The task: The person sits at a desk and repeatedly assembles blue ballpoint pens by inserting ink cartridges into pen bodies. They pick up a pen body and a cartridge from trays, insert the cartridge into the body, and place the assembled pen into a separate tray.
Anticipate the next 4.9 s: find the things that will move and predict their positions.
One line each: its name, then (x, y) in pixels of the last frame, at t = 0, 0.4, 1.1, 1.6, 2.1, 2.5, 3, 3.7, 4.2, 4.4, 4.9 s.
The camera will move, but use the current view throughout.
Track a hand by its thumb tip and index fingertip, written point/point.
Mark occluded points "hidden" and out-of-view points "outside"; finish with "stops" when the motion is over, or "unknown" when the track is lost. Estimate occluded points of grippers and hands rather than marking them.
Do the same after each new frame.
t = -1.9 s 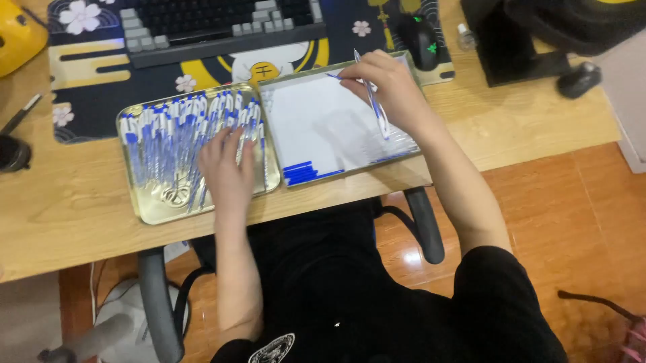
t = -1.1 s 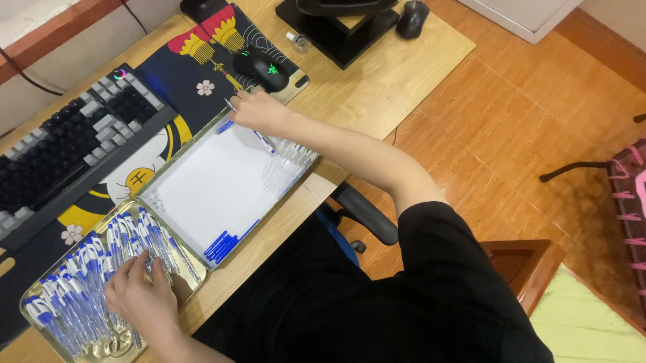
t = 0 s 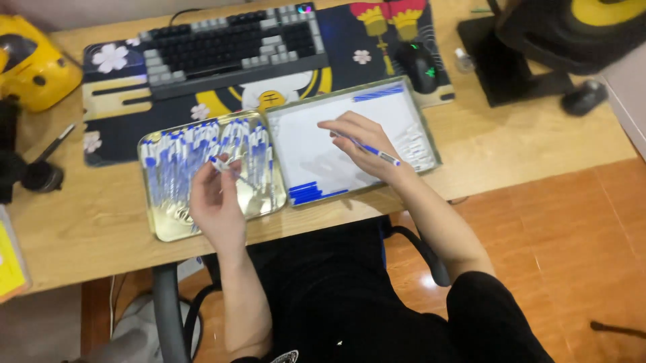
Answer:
blue and white ballpoint pen: (367, 148) (330, 213) (300, 207) (297, 208) (310, 194) (317, 171) (336, 154) (400, 146) (349, 161) (337, 141) (298, 141)
clear pen body with white clip: (230, 170) (254, 187) (248, 187) (264, 189) (227, 183) (242, 151) (291, 118) (388, 135) (373, 127) stops
thin blue ink cartridge: hidden hidden hidden hidden hidden hidden (282, 162) (279, 154) (294, 159) (277, 158) (252, 156)
blue pen plunger: hidden hidden hidden (270, 189) (283, 181) hidden hidden hidden hidden hidden hidden
left hand: (229, 173)/(217, 160) (240, 188)/(229, 174) (242, 187)/(244, 176) (276, 182)/(269, 178) (232, 180)/(218, 172) (238, 179)/(226, 166) (285, 173)/(280, 167) (281, 168)/(276, 165) (288, 172)/(283, 168) (273, 174)/(266, 170) (255, 171)/(249, 170)
right hand: (332, 135)/(319, 127) (291, 196)/(270, 200) (261, 191)/(258, 186) (260, 190)/(255, 178) (282, 184)/(280, 177) (275, 163)/(270, 159) (283, 132)/(282, 127) (392, 132)/(385, 134) (312, 152)/(303, 143) (292, 123)/(291, 127) (284, 136)/(287, 134)

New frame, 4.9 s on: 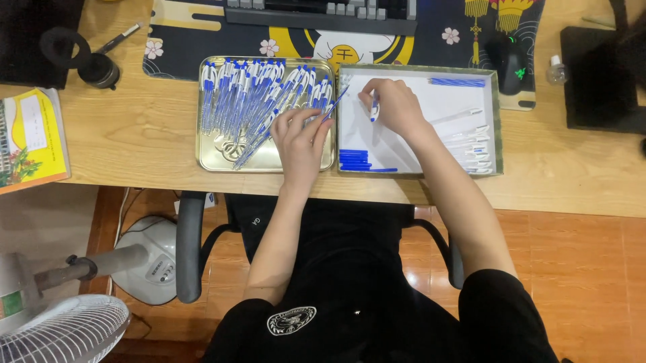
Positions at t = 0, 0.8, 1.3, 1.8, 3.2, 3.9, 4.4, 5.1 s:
blue and white ballpoint pen: (376, 105) (358, 110) (457, 115) (440, 143) (394, 124) (362, 117) (366, 119) (368, 122)
thin blue ink cartridge: (335, 104) (343, 103) (342, 102) (401, 118) hidden hidden hidden hidden
left hand: (332, 120)/(326, 118) (340, 121)/(334, 119) (338, 121)/(334, 118) (399, 137)/(389, 131) (303, 72)/(296, 77) (291, 90)/(285, 83) (292, 93)/(287, 89) (293, 83)/(294, 83)
right hand: (364, 95)/(366, 95) (356, 88)/(356, 90) (454, 103)/(452, 100) (404, 115)/(398, 113) (385, 114)/(377, 106) (363, 106)/(354, 103) (370, 108)/(357, 107) (370, 111)/(359, 111)

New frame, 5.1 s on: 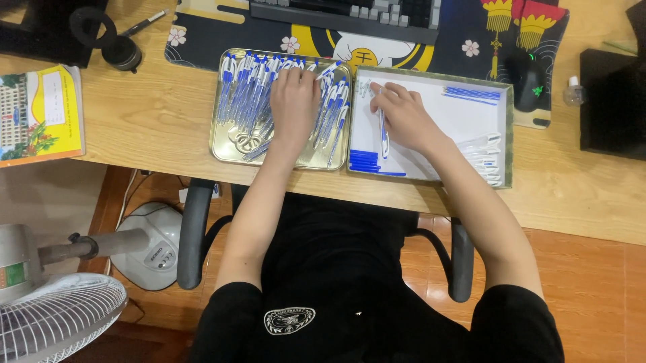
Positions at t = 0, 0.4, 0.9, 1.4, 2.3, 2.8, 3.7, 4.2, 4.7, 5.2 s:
blue and white ballpoint pen: (383, 126) (381, 125) (403, 118) (470, 169) (425, 172) (463, 184) (383, 162) (414, 159) (528, 147) (482, 129)
clear pen body with white clip: (319, 83) (327, 81) (348, 82) (384, 120) (379, 134) (410, 146) (314, 120) (374, 120) (508, 81) hidden
thin blue ink cartridge: hidden hidden hidden hidden hidden hidden hidden hidden (417, 132) (390, 101)
blue pen plunger: hidden hidden hidden hidden hidden (434, 152) (357, 141) hidden hidden hidden
left hand: (313, 82)/(314, 82) (321, 85)/(324, 82) (345, 86)/(347, 74) (371, 119)/(373, 106) (382, 132)/(380, 117) (409, 144)/(426, 136) (318, 126)/(307, 103) (333, 121)/(333, 110) (397, 148)/(400, 147) (378, 132)/(379, 130)
right hand: (386, 116)/(374, 115) (386, 108)/(373, 110) (399, 108)/(390, 94) (444, 131)/(416, 126) (386, 140)/(382, 136) (434, 154)/(427, 143) (355, 143)/(352, 136) (378, 123)/(374, 109) (502, 85)/(488, 82) (475, 112)/(472, 111)

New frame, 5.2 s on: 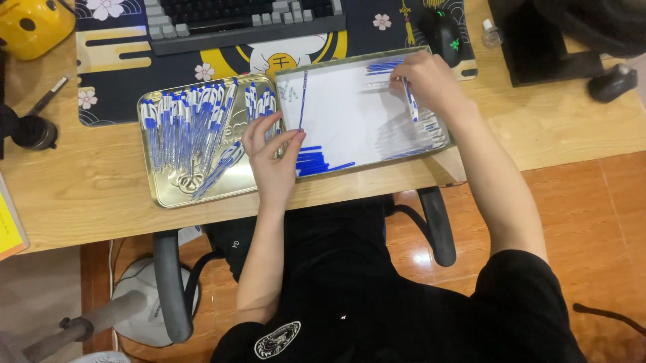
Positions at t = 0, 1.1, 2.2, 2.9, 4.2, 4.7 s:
blue and white ballpoint pen: (410, 98) (386, 88) (397, 87) (407, 93) (327, 189) (358, 192)
clear pen body with white clip: hidden (209, 178) (219, 165) (218, 162) (256, 163) (276, 161)
thin blue ink cartridge: (303, 101) (292, 105) (385, 67) (384, 70) hidden hidden
left hand: (302, 135)/(303, 133) (286, 136)/(286, 137) (240, 145)/(234, 134) (237, 148)/(230, 138) (262, 159)/(253, 155) (297, 150)/(284, 143)
right hand: (399, 83)/(395, 82) (340, 71)/(340, 80) (382, 65)/(386, 60) (396, 64)/(397, 65) (278, 165)/(277, 161) (332, 169)/(330, 156)

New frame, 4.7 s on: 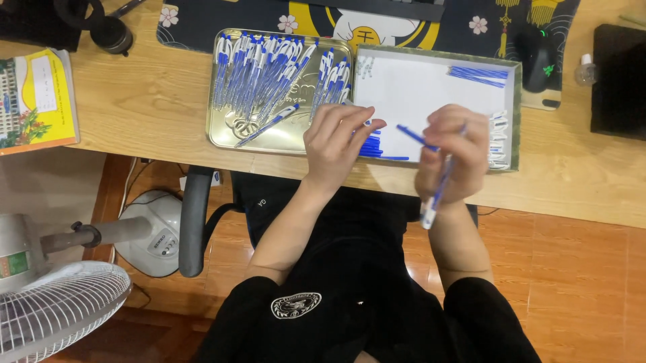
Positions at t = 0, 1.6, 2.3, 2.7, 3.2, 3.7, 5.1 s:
blue and white ballpoint pen: (444, 176) (556, 76) (507, 144) (451, 107) (405, 74) (460, 99) (401, 148)
clear pen body with white clip: (361, 123) (496, 22) (485, 131) hidden hidden hidden hidden
thin blue ink cartridge: hidden (389, 105) (392, 104) (379, 102) (347, 83) (428, 56) hidden
left hand: (380, 120)/(373, 108) (379, 121)/(382, 107) (382, 116)/(384, 107) (364, 117)/(364, 106) (341, 107)/(339, 97) (353, 109)/(354, 95) (334, 109)/(327, 85)
right hand: (427, 145)/(425, 133) (491, 22)/(498, 32) (483, 123)/(482, 116) (410, 77)/(406, 80) (409, 74)/(395, 77) (421, 75)/(421, 63) (365, 122)/(365, 101)

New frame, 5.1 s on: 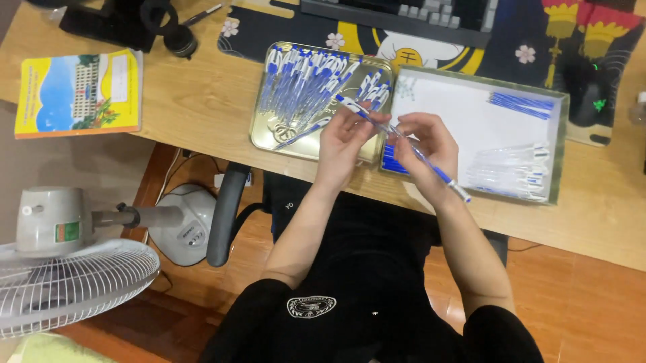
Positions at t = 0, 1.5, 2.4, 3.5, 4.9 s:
blue and white ballpoint pen: (432, 166) (443, 169) (419, 149) (490, 141) (541, 182)
clear pen body with white clip: (371, 118) (402, 139) (360, 111) (479, 84) (512, 161)
thin blue ink cartridge: hidden hidden hidden (434, 126) (403, 109)
blue pen plunger: hidden (423, 138) (400, 133) hidden hidden
left hand: (371, 123)/(366, 100) (411, 144)/(422, 123) (349, 95)/(344, 85) (430, 136)/(428, 132) (398, 127)/(396, 124)
right hand: (399, 137)/(402, 118) (419, 137)/(421, 131) (395, 136)/(397, 127) (463, 92)/(470, 82) (521, 170)/(526, 165)

